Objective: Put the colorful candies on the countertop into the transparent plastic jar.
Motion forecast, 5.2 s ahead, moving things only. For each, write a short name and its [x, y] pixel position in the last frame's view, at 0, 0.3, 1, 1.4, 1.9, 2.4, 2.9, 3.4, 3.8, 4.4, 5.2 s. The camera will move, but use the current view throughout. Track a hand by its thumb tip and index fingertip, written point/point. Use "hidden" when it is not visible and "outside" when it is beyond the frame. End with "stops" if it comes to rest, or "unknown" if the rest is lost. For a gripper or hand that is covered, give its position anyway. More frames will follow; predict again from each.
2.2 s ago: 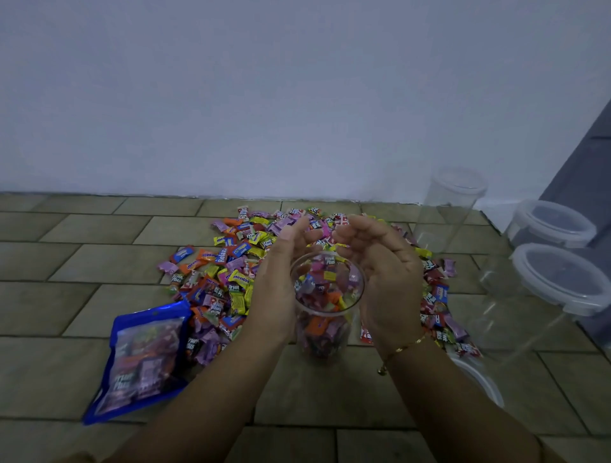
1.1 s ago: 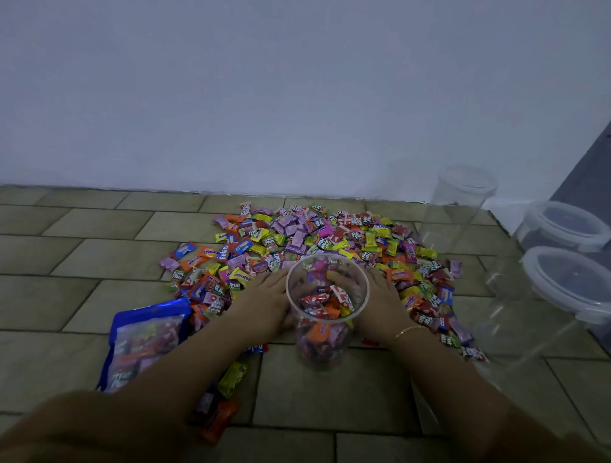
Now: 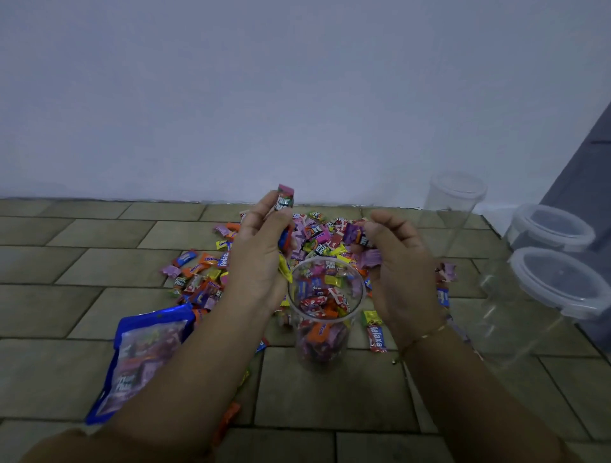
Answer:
handful of mixed wrapped candies: [284, 221] [288, 251] [319, 296] [319, 296] [319, 296] [319, 296] [319, 296] [319, 296] [319, 296] hidden hidden
handful of mostly purple wrapped candies: [363, 243] [356, 268] [336, 302] hidden hidden hidden hidden hidden hidden hidden hidden
handful of green, blue and orange candies: [234, 383] [234, 383] [234, 383] [234, 383] [244, 380] [253, 377] [262, 374] [235, 292] [269, 235] [284, 231] [319, 293]
handful of mixed wrapped candies: hidden hidden hidden [374, 331] [372, 339] [370, 346] [368, 353] [395, 308] [356, 260] [327, 293] hidden
left hand: [288, 210]/[283, 190] [290, 197]/[297, 209] [272, 197]/[303, 198] [270, 220]/[303, 206] [288, 345]/[304, 322] [287, 384]/[283, 342] [283, 370]/[269, 374] [228, 241]/[240, 278] [259, 185]/[278, 204] [273, 195]/[291, 211] [269, 196]/[301, 204]
right hand: [367, 224]/[369, 217] [357, 230]/[356, 224] [364, 235]/[364, 230] [380, 284]/[379, 275] [352, 338]/[350, 326] [350, 348]/[354, 340] [353, 335]/[360, 347] [400, 257]/[388, 280] [378, 199]/[352, 219] [359, 225]/[347, 240] [376, 243]/[359, 253]

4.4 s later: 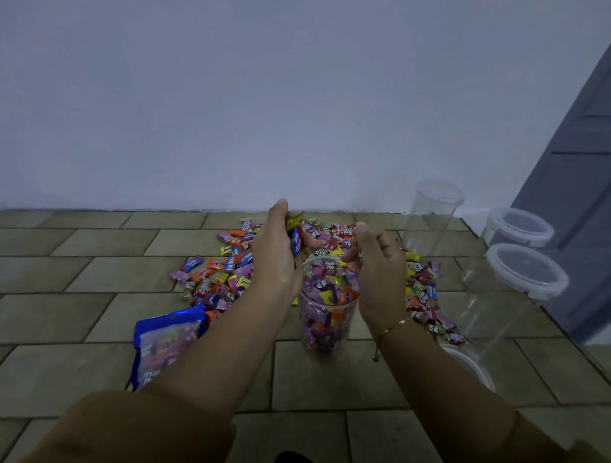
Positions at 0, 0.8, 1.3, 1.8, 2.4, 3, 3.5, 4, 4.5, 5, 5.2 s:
handful of green, blue and orange candies: [295, 234] [327, 288] stops
handful of red, blue and green candies: hidden hidden hidden [262, 311] [266, 317] [276, 332] [281, 338] [284, 343] [278, 339] [264, 237] [287, 232]
handful of orange and purple candies: hidden hidden hidden [395, 305] [385, 316] [365, 336] [361, 339] [375, 327] [391, 326] [381, 261] [365, 246]
left hand: [286, 202]/[303, 216] [283, 203]/[312, 210] [285, 295]/[283, 292] [297, 338]/[280, 317] [292, 341]/[280, 328] [295, 344]/[282, 338] [292, 341]/[277, 330] [292, 335]/[278, 333] [291, 329]/[278, 338] [253, 203]/[263, 235] [274, 198]/[286, 228]
right hand: [361, 227]/[352, 240] [376, 243]/[362, 251] [364, 319]/[381, 294] [352, 327]/[365, 306] [351, 325]/[372, 296] [350, 336]/[360, 335] [349, 346]/[355, 339] [360, 318]/[364, 320] [384, 298]/[380, 309] [383, 220]/[380, 237] [371, 203]/[363, 216]

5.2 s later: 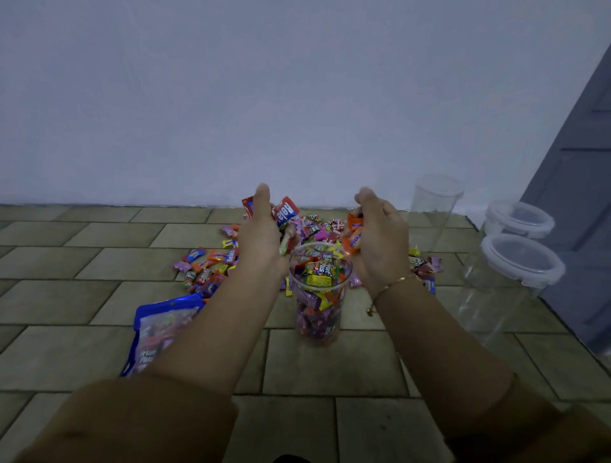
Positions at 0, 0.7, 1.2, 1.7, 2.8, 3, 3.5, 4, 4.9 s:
handful of red, blue and green candies: [279, 218] [295, 235] [292, 224] [307, 258] hidden hidden hidden hidden hidden
handful of orange and purple candies: [355, 232] [346, 232] [338, 245] [332, 260] hidden hidden hidden hidden hidden
bunch of pink and purple candies: hidden hidden hidden hidden hidden [226, 344] [201, 331] [211, 329] [228, 322]
bunch of purple wrapped candies: hidden hidden hidden hidden [219, 367] [219, 367] [209, 364] [230, 339] [247, 348]
left hand: [266, 185]/[278, 213] [280, 186]/[305, 204] [269, 189]/[313, 198] [276, 199]/[305, 198] [266, 262]/[270, 236] [231, 288]/[245, 271] [191, 333]/[208, 310] [218, 352]/[231, 316] [231, 342]/[240, 305]
right hand: [362, 189]/[354, 202] [351, 204]/[340, 210] [360, 198]/[338, 213] [365, 201]/[347, 209] [321, 260]/[311, 254] [296, 264]/[288, 254] [210, 368]/[209, 327] [229, 352]/[224, 335] [245, 354]/[245, 336]

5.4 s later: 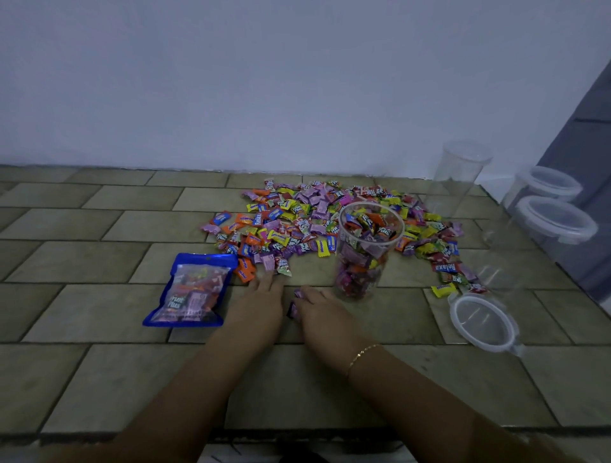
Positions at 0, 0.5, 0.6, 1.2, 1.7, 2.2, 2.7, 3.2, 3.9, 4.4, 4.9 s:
bunch of pink and purple candies: hidden hidden hidden [358, 185] [361, 219] [361, 219] hidden hidden hidden hidden hidden
bunch of purple wrapped candies: [296, 305] [337, 325] [343, 327] [430, 211] [387, 222] [377, 227] hidden hidden hidden hidden hidden
bunch of orange and pink candies: hidden hidden hidden hidden hidden hidden hidden [254, 265] [252, 255] [271, 265] [291, 276]
few purple wrapped candies: hidden hidden hidden hidden hidden hidden hidden [276, 265] [275, 259] [288, 273] [303, 289]
left hand: [277, 303]/[281, 270] [270, 297]/[280, 269] [276, 287]/[280, 266] [362, 187]/[369, 167] [343, 169]/[360, 163] [355, 224]/[352, 196] [325, 224]/[316, 210] [252, 270]/[249, 249] [267, 274]/[265, 258] [285, 281]/[295, 252] [297, 287]/[302, 264]
right hand: [296, 307]/[291, 290] [340, 320]/[322, 311] [346, 323]/[328, 314] [410, 212]/[412, 195] [394, 203]/[387, 176] [391, 219]/[378, 211] [390, 219]/[373, 211] [313, 250]/[295, 233] [274, 276]/[269, 264] [297, 287]/[288, 277] [307, 299]/[299, 287]

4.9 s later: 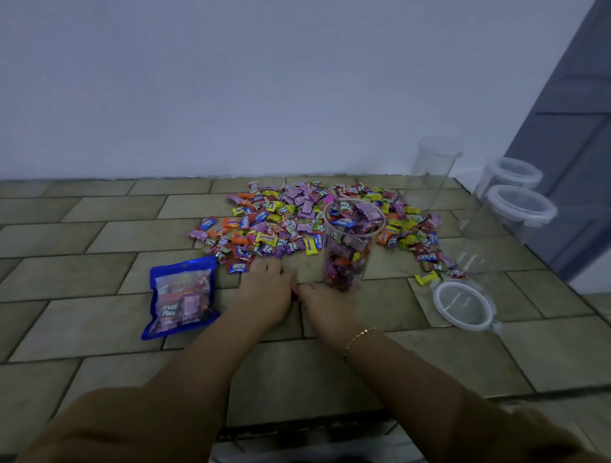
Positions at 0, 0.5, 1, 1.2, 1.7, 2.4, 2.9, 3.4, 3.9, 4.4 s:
bunch of orange and pink candies: [281, 275] [302, 285] [281, 254] [293, 217] [347, 206] [340, 218] [340, 218] [340, 218] [340, 218] hidden
few purple wrapped candies: [294, 287] [311, 303] [351, 298] [397, 263] [379, 198] [369, 211] [369, 211] [369, 211] [369, 211] hidden
orange wrapped candy: hidden hidden hidden hidden hidden [438, 284] [438, 284] [438, 284] [438, 284] [385, 293]
left hand: [288, 286]/[291, 263] [304, 289]/[304, 273] [288, 255]/[291, 236] [301, 220]/[300, 194] [347, 177]/[348, 165] [330, 194]/[329, 180] [346, 204]/[336, 188] [352, 211]/[342, 205] [313, 252]/[315, 260] [354, 296]/[348, 288]
right hand: [299, 296]/[290, 286] [311, 298]/[307, 301] [350, 307]/[342, 293] [388, 269]/[385, 254] [379, 204]/[363, 184] [380, 198]/[370, 180] [362, 212]/[353, 192] [359, 215]/[350, 206] [393, 215]/[380, 204] [403, 251]/[392, 238]

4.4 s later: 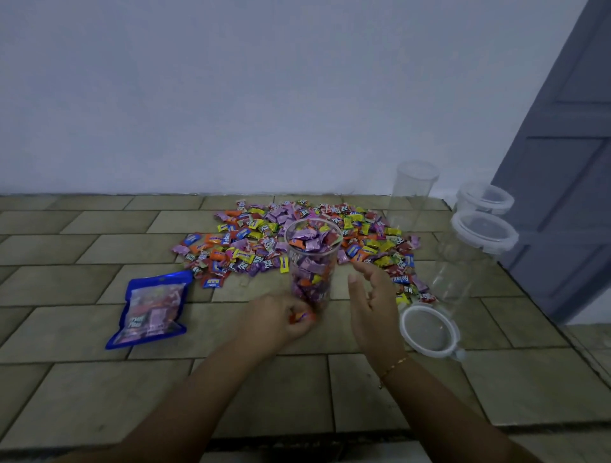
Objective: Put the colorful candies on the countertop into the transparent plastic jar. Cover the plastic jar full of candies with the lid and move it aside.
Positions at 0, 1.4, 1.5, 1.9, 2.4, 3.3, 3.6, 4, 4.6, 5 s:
round clear plastic lid: [429, 330] [352, 280] [365, 268] [372, 236] [310, 234] [308, 229] [312, 216] [309, 228] stops
orange wrapped candy: [299, 316] [325, 236] [325, 236] [325, 236] hidden hidden hidden hidden hidden hidden
left hand: [313, 316]/[310, 308] [331, 266]/[277, 213] [327, 268]/[280, 218] [329, 268]/[291, 220] [330, 270]/[288, 221] [324, 269]/[282, 224] [327, 269]/[297, 232] [324, 275]/[284, 233] [326, 269]/[285, 225] [323, 266]/[278, 228]
right hand: [354, 274]/[349, 261] [357, 277]/[357, 255] [372, 255]/[374, 237] [387, 235]/[383, 222] [333, 207]/[328, 216] [285, 249]/[300, 200] [299, 223]/[304, 195] [285, 250]/[298, 213] [296, 215]/[290, 221] [285, 236]/[295, 214]

